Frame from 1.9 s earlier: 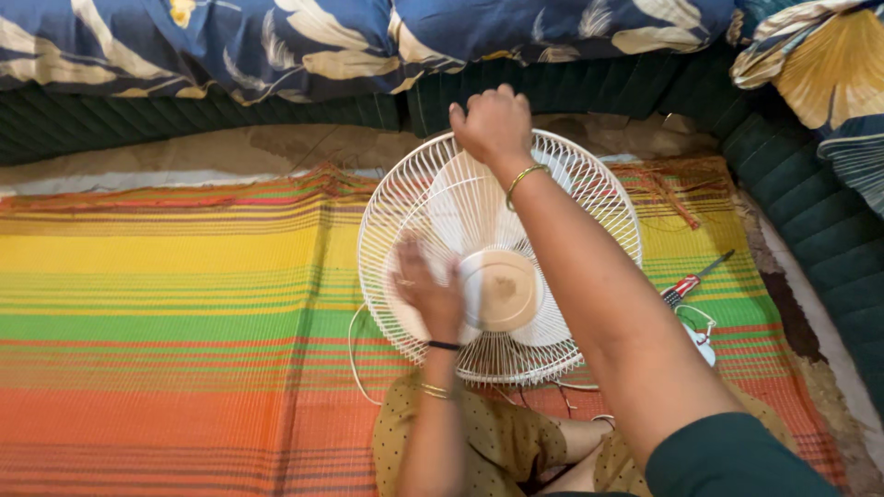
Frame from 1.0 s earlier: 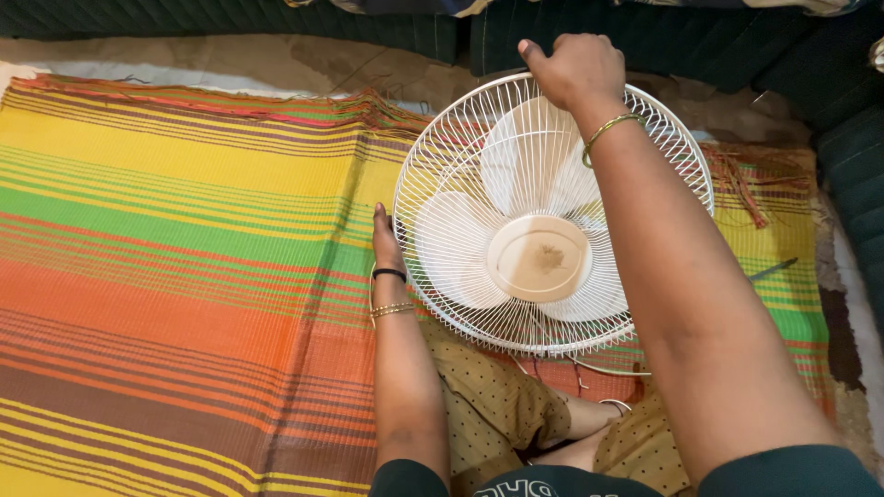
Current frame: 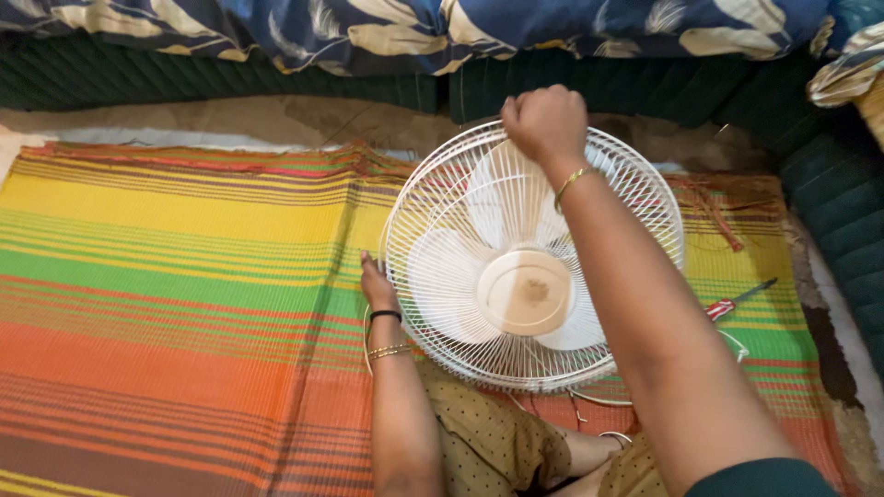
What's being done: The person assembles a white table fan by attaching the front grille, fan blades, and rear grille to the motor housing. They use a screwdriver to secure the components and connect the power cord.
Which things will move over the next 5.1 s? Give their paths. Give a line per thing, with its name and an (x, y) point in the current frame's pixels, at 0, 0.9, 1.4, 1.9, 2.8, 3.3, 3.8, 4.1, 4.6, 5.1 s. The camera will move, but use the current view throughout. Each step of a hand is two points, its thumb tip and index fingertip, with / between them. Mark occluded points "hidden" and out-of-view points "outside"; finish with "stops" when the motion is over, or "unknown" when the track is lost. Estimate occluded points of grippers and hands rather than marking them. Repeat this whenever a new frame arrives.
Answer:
white table fan with blades and rear grille: (532, 262) (539, 260) (565, 269) stops
white wire front grille: (526, 290) (529, 286) (550, 293) stops
white plastic rim ring: (530, 257) (528, 256) (516, 258) (516, 278) (610, 222) (493, 153) (266, 203) (280, 224) (279, 293) (296, 293)
left hand: (360, 255)/(384, 251) (351, 248)/(376, 271) (337, 254)/(359, 271) (342, 302)/(367, 323) (404, 292)/(431, 347) (335, 322)/(376, 367) (312, 318)/(336, 325) (302, 329)/(325, 330) (311, 360)/(323, 343) (361, 306)/(377, 297)
right hand: (508, 100)/(525, 117) (527, 116)/(537, 126) (642, 326)/(659, 309) (646, 315)/(644, 319) (739, 294)/(702, 302) (721, 294)/(681, 294) (688, 286)/(660, 293) (684, 286)/(673, 296) (681, 288)/(677, 301) (676, 287)/(683, 290)

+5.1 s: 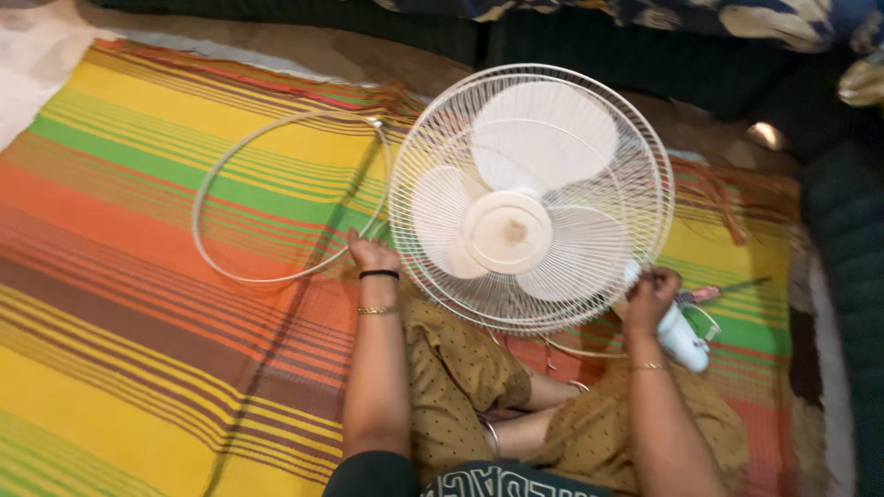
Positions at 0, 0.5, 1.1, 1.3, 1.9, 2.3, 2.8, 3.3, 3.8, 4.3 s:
white wire front grille: (508, 231) (507, 231) (517, 230) (512, 232) (520, 227) (538, 258) (537, 278) (546, 354) (539, 373) (542, 360)
left hand: (352, 234)/(370, 232) (376, 230)/(384, 232) (368, 242)/(381, 242) (370, 237)/(387, 239) (379, 230)/(401, 221) (380, 213)/(407, 206) (386, 206)/(405, 227) (380, 223)/(392, 254) (330, 228)/(357, 257) (354, 258)/(390, 225)
right hand: (645, 264)/(651, 268) (631, 265)/(634, 254) (647, 268)/(641, 247) (652, 267)/(640, 245) (675, 282)/(672, 237) (762, 297)/(697, 237) (768, 297)/(704, 267) (739, 293)/(685, 270) (676, 271)/(618, 258) (672, 278)/(623, 260)

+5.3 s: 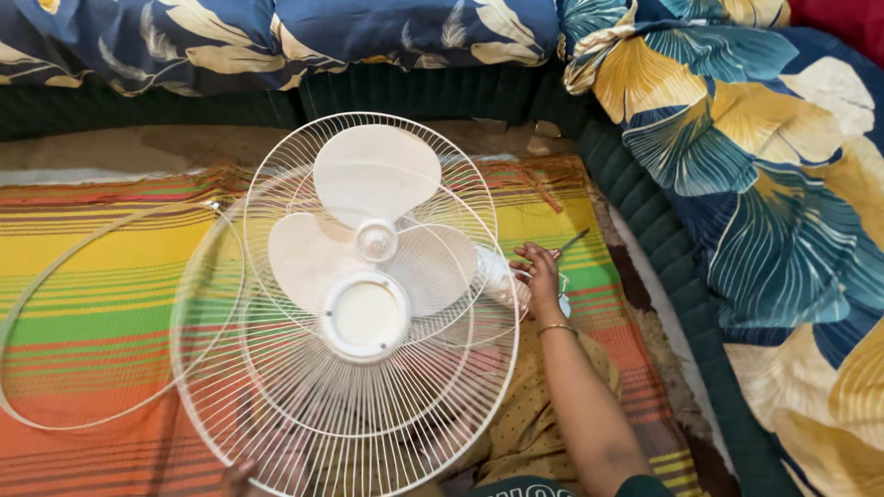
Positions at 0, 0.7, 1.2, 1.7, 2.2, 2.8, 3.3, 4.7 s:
white table fan with blades and rear grille: (374, 237) (387, 237) (388, 239) (394, 233) (433, 272) (435, 283) (452, 282) (453, 278)
white wire front grille: (365, 316) (158, 332) (167, 340) stops
left hand: (227, 418)/(246, 373) (192, 396)/(191, 389) (247, 294)/(250, 299) (258, 284)/(273, 291) (280, 344)/(295, 357) (450, 288)/(443, 269) (457, 282)/(441, 264) (454, 278)/(426, 270)
right hand: (534, 252)/(526, 245) (498, 259)/(499, 254) (491, 251)/(492, 255) (507, 242)/(506, 250) (553, 264)/(552, 276) (549, 264)/(548, 276) (547, 272)/(545, 263) (539, 273)/(545, 280)

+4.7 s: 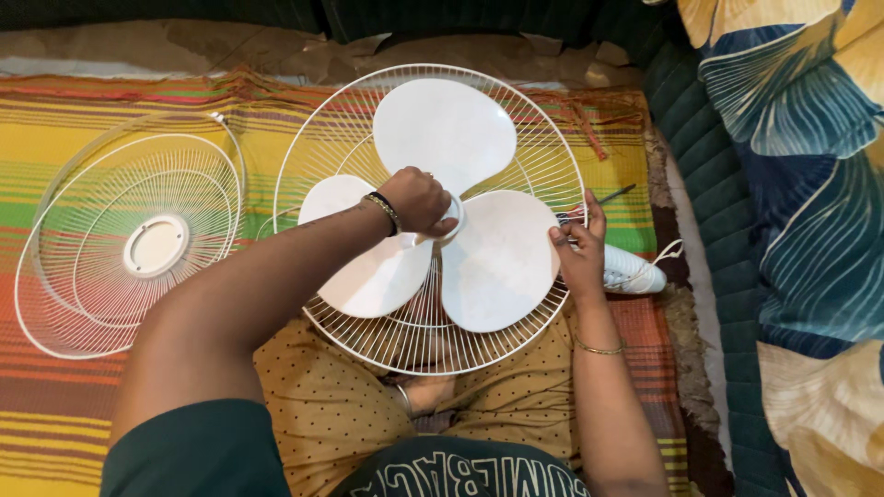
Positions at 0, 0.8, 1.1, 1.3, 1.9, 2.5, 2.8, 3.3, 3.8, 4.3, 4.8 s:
left hand: (452, 222)/(424, 209) (455, 222)/(448, 218) (465, 219)/(450, 210) (456, 247)/(461, 233) (440, 237)/(449, 206) (456, 215)/(442, 224) (463, 214)/(434, 203) (464, 240)/(455, 239) (466, 209)/(438, 213) (451, 217)/(434, 227) (476, 224)/(457, 214)
right hand: (550, 230)/(555, 239) (553, 230)/(559, 238) (554, 229)/(556, 237) (554, 229)/(557, 236) (554, 231)/(557, 234) (559, 231)/(556, 233) (558, 230)/(555, 232) (564, 232)/(560, 234) (573, 230)/(561, 238) (579, 223)/(565, 226) (576, 218)/(561, 230)

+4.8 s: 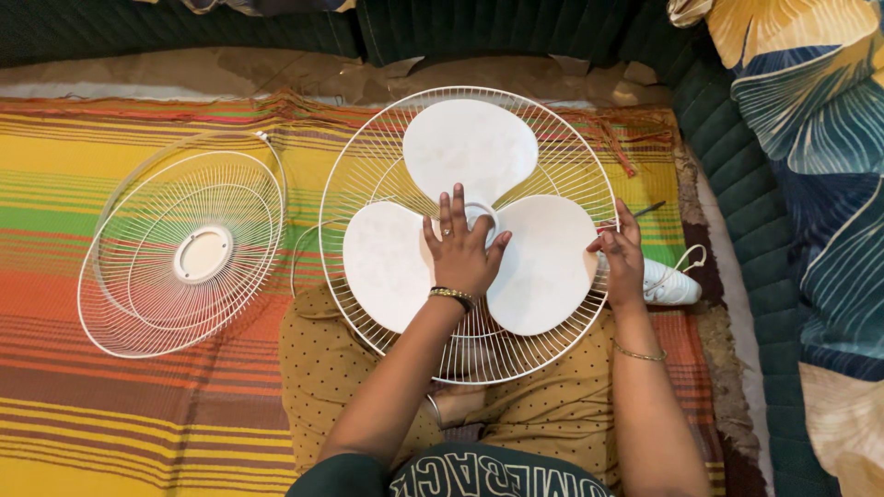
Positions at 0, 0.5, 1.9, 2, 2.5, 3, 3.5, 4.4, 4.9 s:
white table fan with blades and rear grille: (471, 229) (474, 229) (456, 223) (454, 225) (457, 217) (457, 218) (457, 223) stops
left hand: (507, 237)/(489, 228) (489, 253)/(466, 245) (476, 257)/(452, 223) (474, 258)/(442, 219) (471, 258)/(437, 212) (470, 262)/(435, 212) (471, 260)/(435, 220) stops
right hand: (607, 233)/(591, 244) (594, 239)/(596, 248) (586, 240)/(592, 244) (564, 241)/(581, 231) (462, 240)/(472, 218) (461, 238)/(470, 220) (473, 231)/(479, 228) (460, 239)/(468, 211) (457, 241)/(464, 219)

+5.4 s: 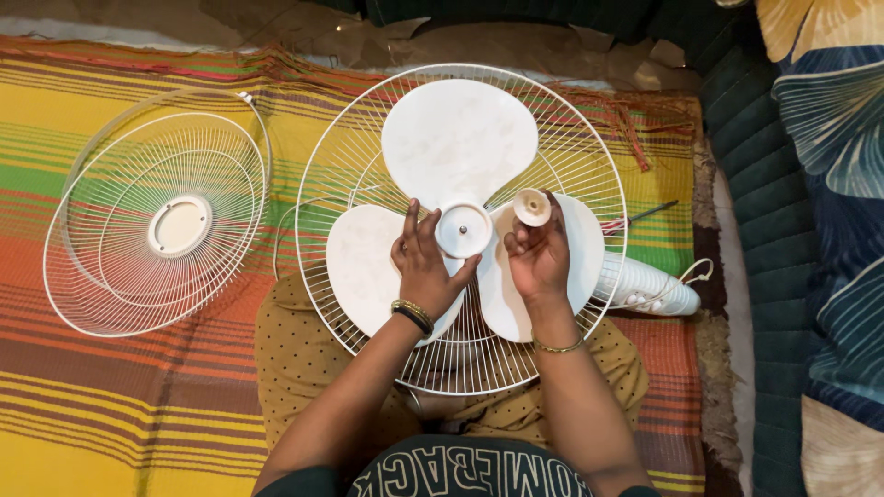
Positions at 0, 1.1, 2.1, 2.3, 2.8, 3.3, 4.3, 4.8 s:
white table fan with blades and rear grille: (463, 229) (465, 229) (472, 217) stops
white wire front grille: (180, 225) (180, 225) (180, 225) (180, 225) (180, 225) (180, 225) (210, 223) (218, 220)
small white blade cap nut: (532, 207) (489, 221) (391, 310) (388, 310) (271, 227) (255, 235) (224, 250) (233, 244)
left hand: (475, 261)/(433, 212) (483, 267)/(449, 214) (394, 278)/(389, 261) (396, 309)/(382, 275) (299, 235)/(247, 217) (274, 224)/(237, 215) (284, 231)/(282, 226) (338, 251)/(326, 222)
right hand: (552, 213)/(542, 197) (506, 224)/(501, 208) (458, 248)/(457, 244) (461, 248)/(458, 246) (503, 223)/(513, 204) (497, 221)/(499, 212) (611, 188)/(626, 174) (619, 198)/(608, 204)

